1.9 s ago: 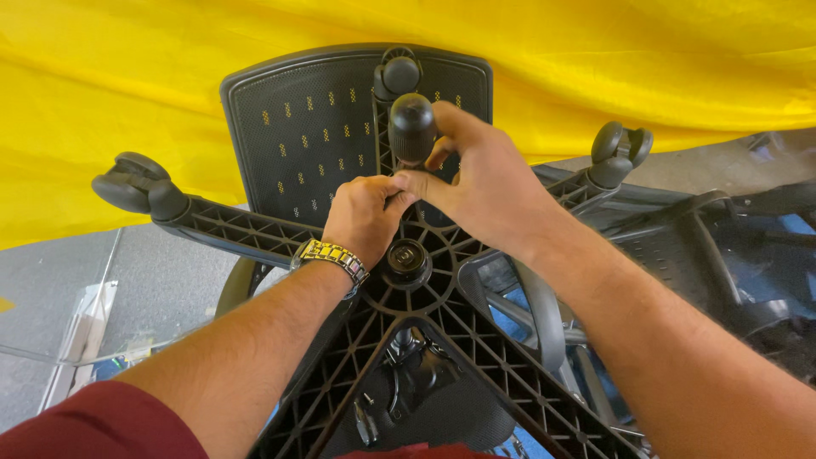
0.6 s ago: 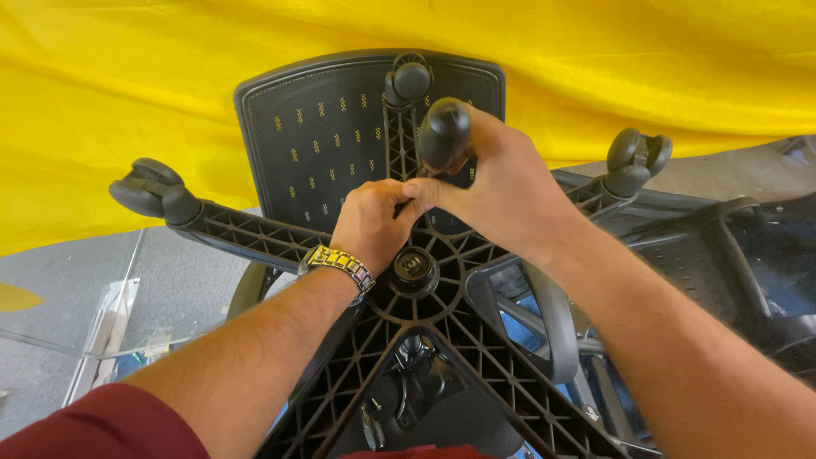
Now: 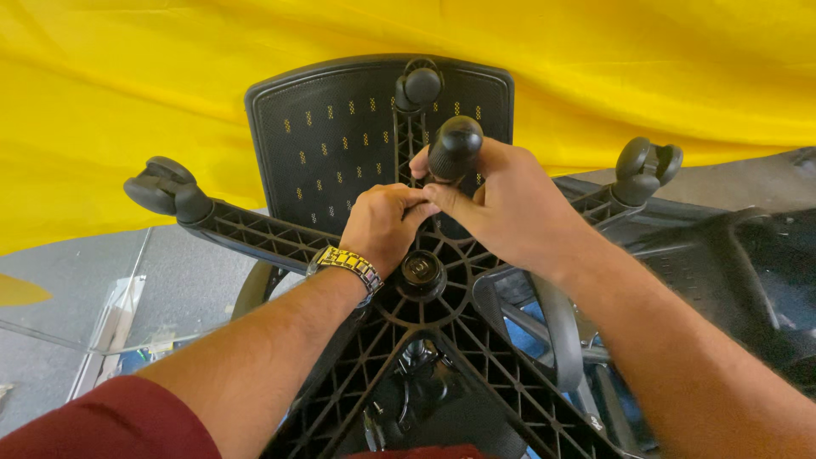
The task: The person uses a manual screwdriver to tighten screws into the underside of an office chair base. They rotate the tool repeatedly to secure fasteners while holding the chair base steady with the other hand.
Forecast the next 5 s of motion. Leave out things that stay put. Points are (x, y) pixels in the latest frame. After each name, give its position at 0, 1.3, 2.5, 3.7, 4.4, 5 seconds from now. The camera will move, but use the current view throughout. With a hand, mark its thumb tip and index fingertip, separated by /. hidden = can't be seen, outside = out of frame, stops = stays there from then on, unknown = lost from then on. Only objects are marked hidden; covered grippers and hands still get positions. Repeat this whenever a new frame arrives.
black-handled screwdriver: (454, 152) (451, 151) (447, 150) (462, 179) (469, 166) (460, 154)
left hand: (438, 205)/(435, 198) (433, 210)/(413, 212) (433, 205)/(424, 205) (435, 205)/(432, 201) (435, 209)/(430, 201) (433, 212)/(422, 206)
right hand: (434, 199)/(431, 175) (411, 195)/(448, 162) (414, 199)/(413, 157) (408, 207)/(412, 169) (408, 205)/(447, 176) (407, 194)/(445, 167)

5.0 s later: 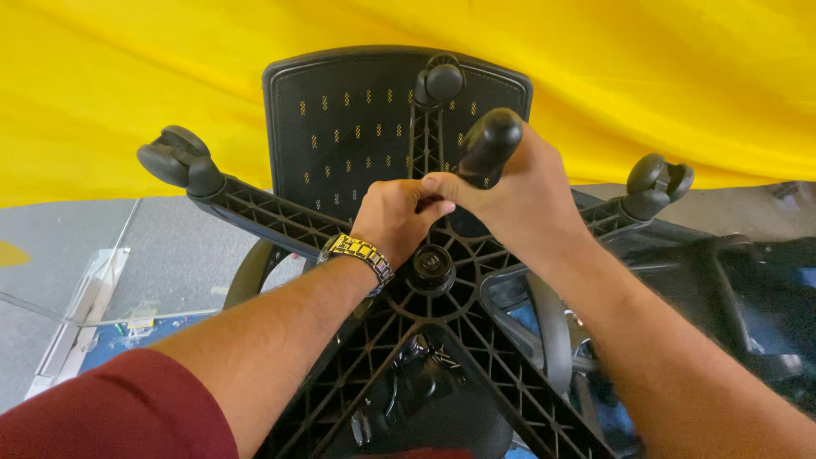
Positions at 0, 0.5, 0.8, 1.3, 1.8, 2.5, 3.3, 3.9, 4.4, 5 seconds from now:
black-handled screwdriver: (488, 150) (474, 135) (469, 145) (449, 139) (462, 135) (476, 139) (507, 145) (500, 145) stops
left hand: (447, 208)/(436, 200) (450, 204)/(445, 194) (449, 202)/(444, 196) (450, 198)/(446, 195) (452, 181)/(445, 161) (457, 177)/(457, 129) (491, 185)/(481, 151) (492, 195)/(478, 150) (480, 184)/(479, 154) (478, 180)/(478, 136)
right hand: (432, 186)/(471, 162) (443, 186)/(465, 153) (438, 192)/(443, 162) (430, 184)/(430, 151) (426, 185)/(456, 149) (450, 191)/(475, 130) (475, 184)/(478, 127) (458, 182)/(500, 138) (472, 189)/(476, 132) (463, 190)/(470, 133)

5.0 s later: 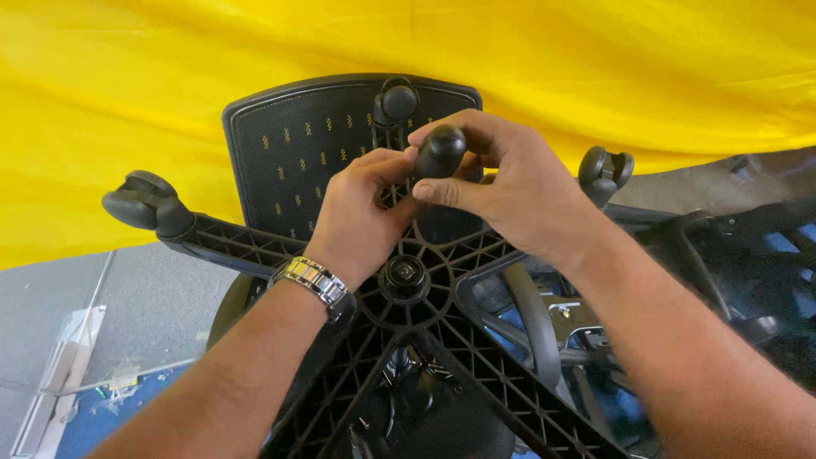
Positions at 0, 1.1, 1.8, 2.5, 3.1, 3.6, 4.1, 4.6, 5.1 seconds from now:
black-handled screwdriver: (439, 154) (459, 154) (448, 148) (433, 152) (436, 154) (450, 145) (435, 161) (454, 152) (442, 160)
left hand: (430, 188)/(424, 148) (441, 204)/(441, 193) (457, 196)/(456, 166) (445, 188)/(451, 181) (458, 208)/(455, 188) (449, 180)/(447, 161) (440, 186)/(426, 167) (436, 191)/(429, 163) (435, 198)/(433, 159)
right hand: (414, 198)/(414, 147) (403, 187)/(405, 183) (389, 182)/(395, 183) (373, 183)/(369, 167) (376, 197)/(383, 189) (397, 173)/(402, 149) (394, 202)/(405, 169) (422, 198)/(440, 151) (424, 203)/(423, 156)

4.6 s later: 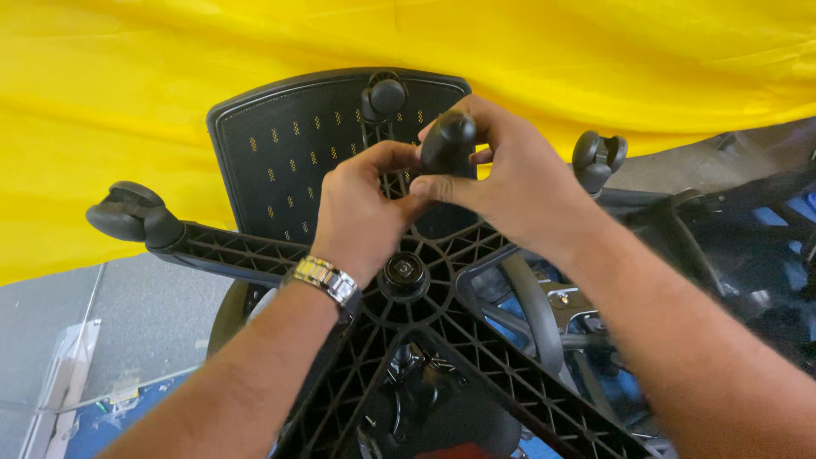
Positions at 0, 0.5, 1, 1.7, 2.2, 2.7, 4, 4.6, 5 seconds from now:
black-handled screwdriver: (446, 145) (435, 154) (448, 165) (446, 152) (445, 155) (437, 169) (446, 173) (443, 157) (443, 172)
left hand: (430, 186)/(421, 158) (429, 194)/(425, 154) (425, 205)/(423, 177) (429, 197)/(419, 161) (428, 197)/(425, 159) (428, 203)/(420, 167) (413, 210)/(413, 181) (430, 197)/(424, 171) (424, 211)/(425, 177)
right hand: (417, 194)/(432, 146) (420, 200)/(416, 151) (417, 206)/(405, 157) (412, 199)/(425, 149) (420, 201)/(413, 152) (417, 213)/(407, 150) (396, 213)/(422, 171) (426, 210)/(453, 154) (422, 218)/(459, 156)

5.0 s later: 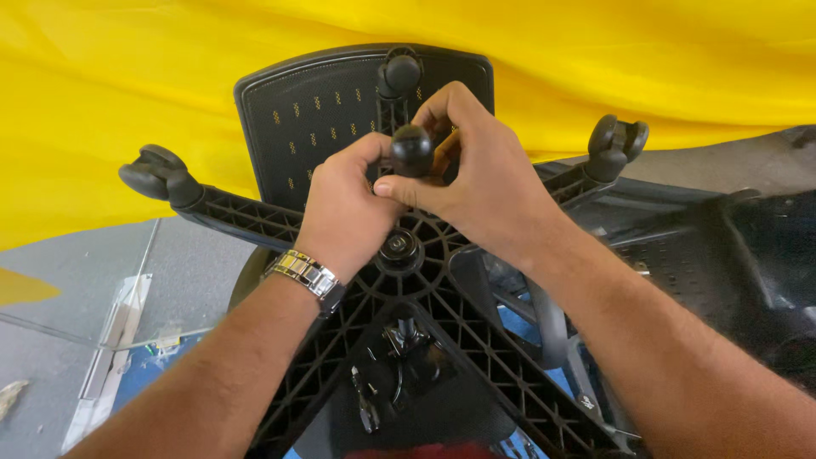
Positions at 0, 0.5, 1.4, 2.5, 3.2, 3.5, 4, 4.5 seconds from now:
black-handled screwdriver: (411, 152) (420, 135) (410, 149) (415, 146) (414, 157) (414, 153) (408, 150) (401, 161)
left hand: (397, 189)/(401, 157) (406, 183)/(397, 150) (398, 181)/(389, 138) (404, 181)/(405, 147) (398, 195)/(395, 155) (391, 185)/(388, 148) (400, 187)/(402, 149) (429, 187)/(426, 161)
right hand: (378, 193)/(420, 136) (367, 176)/(405, 127) (389, 190)/(394, 138) (404, 188)/(411, 133) (374, 191)/(400, 138) (394, 192)/(392, 132) (365, 189)/(413, 137) (372, 203)/(395, 148)

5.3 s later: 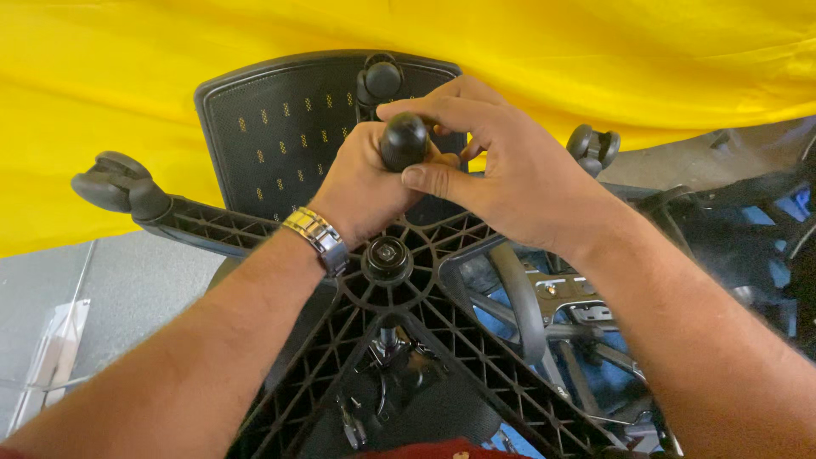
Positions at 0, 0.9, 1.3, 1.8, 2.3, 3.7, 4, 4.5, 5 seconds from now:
black-handled screwdriver: (403, 143) (408, 154) (407, 149) (417, 148) (412, 156) (422, 149) (412, 148) (421, 139) (415, 158)
left hand: (441, 173)/(442, 170) (434, 174)/(440, 151) (450, 166)/(444, 153) (450, 161)/(425, 144) (452, 183)/(441, 170) (457, 178)/(447, 154) (442, 171)/(447, 136) (462, 171)/(443, 164) (456, 162)/(437, 155)
right hand: (407, 188)/(389, 120) (390, 191)/(397, 138) (383, 191)/(422, 139) (393, 183)/(439, 131) (410, 194)/(402, 142) (402, 189)/(392, 133) (392, 189)/(392, 131) (412, 177)/(392, 116) (386, 197)/(417, 134)

